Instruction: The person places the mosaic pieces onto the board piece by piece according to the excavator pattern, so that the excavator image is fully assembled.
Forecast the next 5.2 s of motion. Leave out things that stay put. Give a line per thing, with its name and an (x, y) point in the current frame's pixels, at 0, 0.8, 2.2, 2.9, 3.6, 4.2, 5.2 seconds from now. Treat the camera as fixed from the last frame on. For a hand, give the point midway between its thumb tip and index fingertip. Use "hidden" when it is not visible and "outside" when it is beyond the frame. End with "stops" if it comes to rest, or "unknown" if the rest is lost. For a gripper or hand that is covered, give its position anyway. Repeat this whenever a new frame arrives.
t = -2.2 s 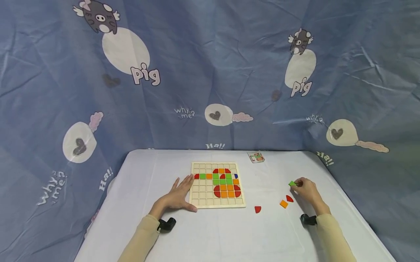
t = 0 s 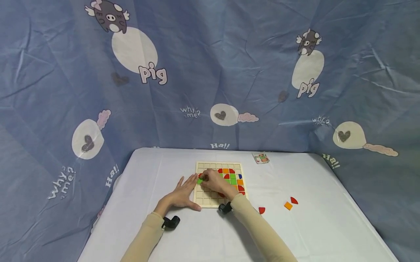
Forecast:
orange square mosaic tile: (288, 206) (288, 206) (251, 192) (202, 187) stops
right hand: (196, 181) (254, 195) (245, 193) (196, 188) (196, 186) (196, 186) (256, 209)

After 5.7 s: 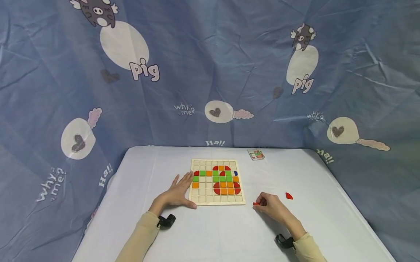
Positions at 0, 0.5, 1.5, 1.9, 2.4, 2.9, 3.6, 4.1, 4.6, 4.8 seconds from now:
red quarter-circle mosaic tile: (256, 205) (256, 205) (197, 193) stops
red quarter-circle mosaic tile: (289, 196) (289, 196) (289, 196) (289, 196) (289, 196) (289, 196) (290, 194) (287, 196) (286, 195) (275, 194)
right hand: (250, 206) (251, 207) (192, 195) (191, 192) (192, 192) (235, 192) (283, 195) (283, 192) (280, 196) (269, 195)

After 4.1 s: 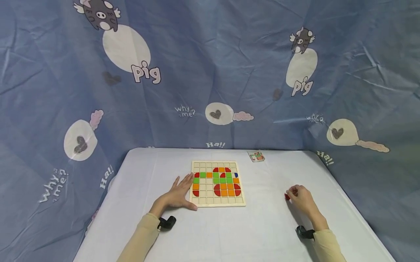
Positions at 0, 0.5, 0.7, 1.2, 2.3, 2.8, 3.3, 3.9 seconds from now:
red quarter-circle mosaic tile: (287, 197) (286, 197) (276, 195) (224, 195) (203, 194) stops
right hand: (283, 193) (280, 197) (270, 196) (218, 197) (198, 194) (198, 193) (194, 185) (192, 182)

